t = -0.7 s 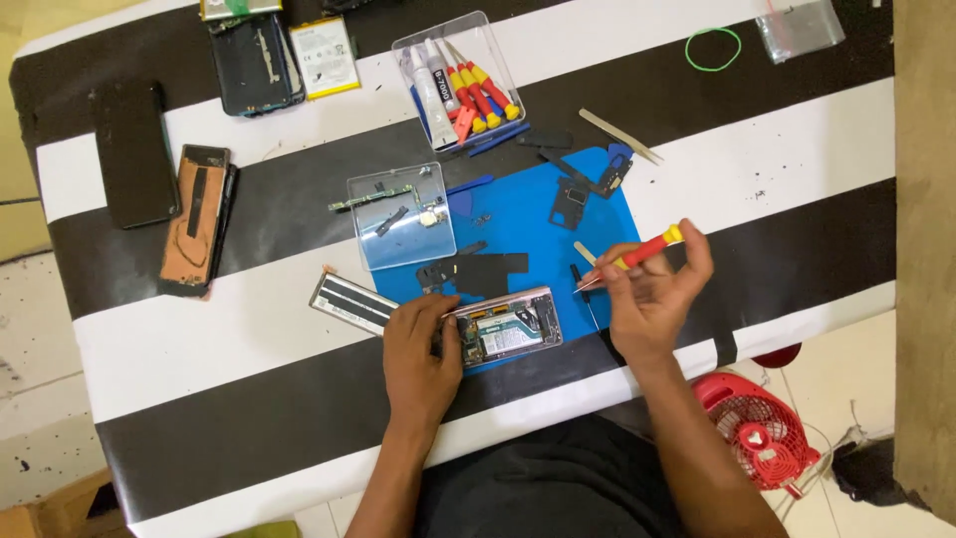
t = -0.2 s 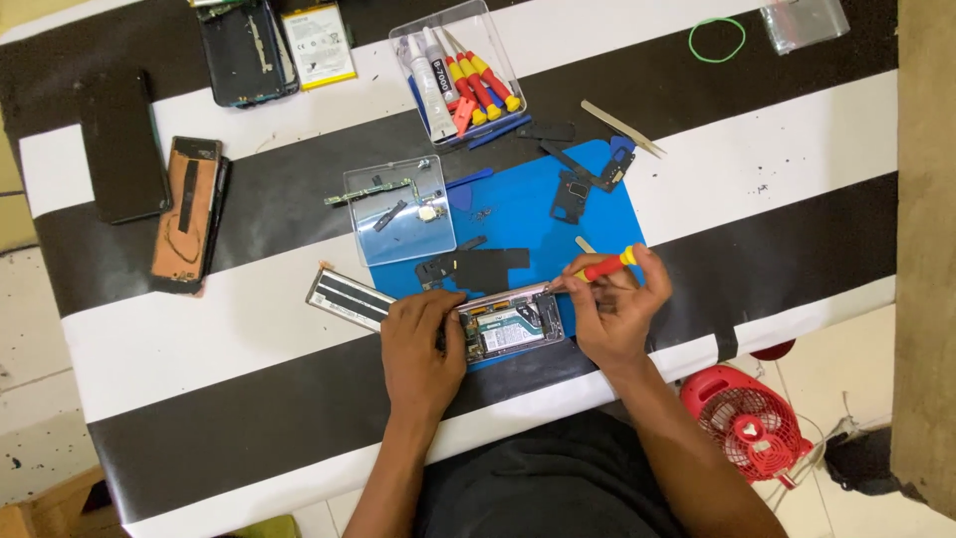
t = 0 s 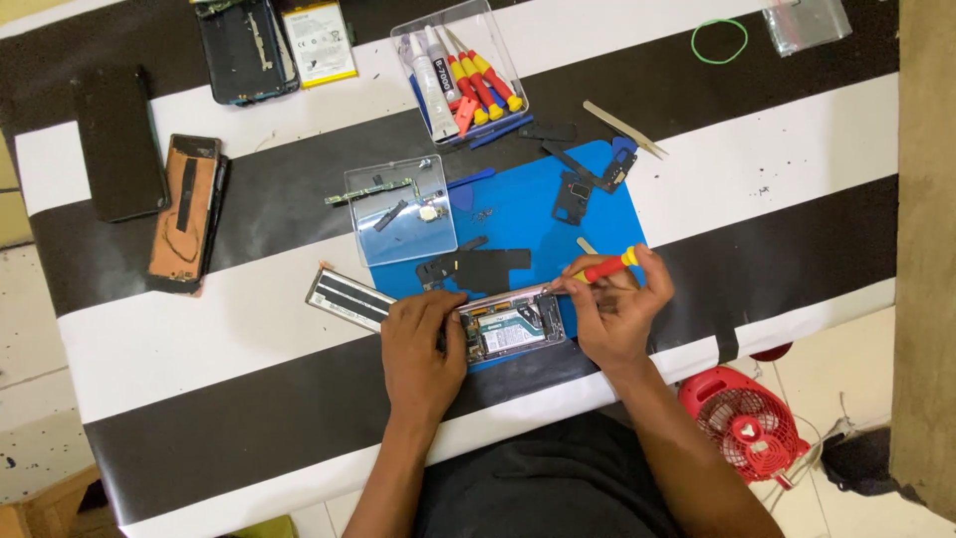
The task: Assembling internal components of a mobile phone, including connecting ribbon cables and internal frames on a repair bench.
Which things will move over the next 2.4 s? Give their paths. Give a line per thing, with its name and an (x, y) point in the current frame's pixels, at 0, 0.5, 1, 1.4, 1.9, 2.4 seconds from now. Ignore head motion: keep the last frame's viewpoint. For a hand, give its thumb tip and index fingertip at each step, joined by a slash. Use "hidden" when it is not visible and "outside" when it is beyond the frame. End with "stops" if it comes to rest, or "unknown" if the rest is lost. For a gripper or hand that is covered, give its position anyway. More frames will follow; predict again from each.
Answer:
red and yellow precision screwdriver: (595, 272) (592, 275) (560, 282) (569, 280) (622, 237) (611, 243)
right hand: (574, 280)/(640, 241) (570, 280)/(634, 248) (558, 290)/(571, 258) (557, 295)/(591, 254) (602, 251)/(669, 193) (589, 257)/(657, 198)

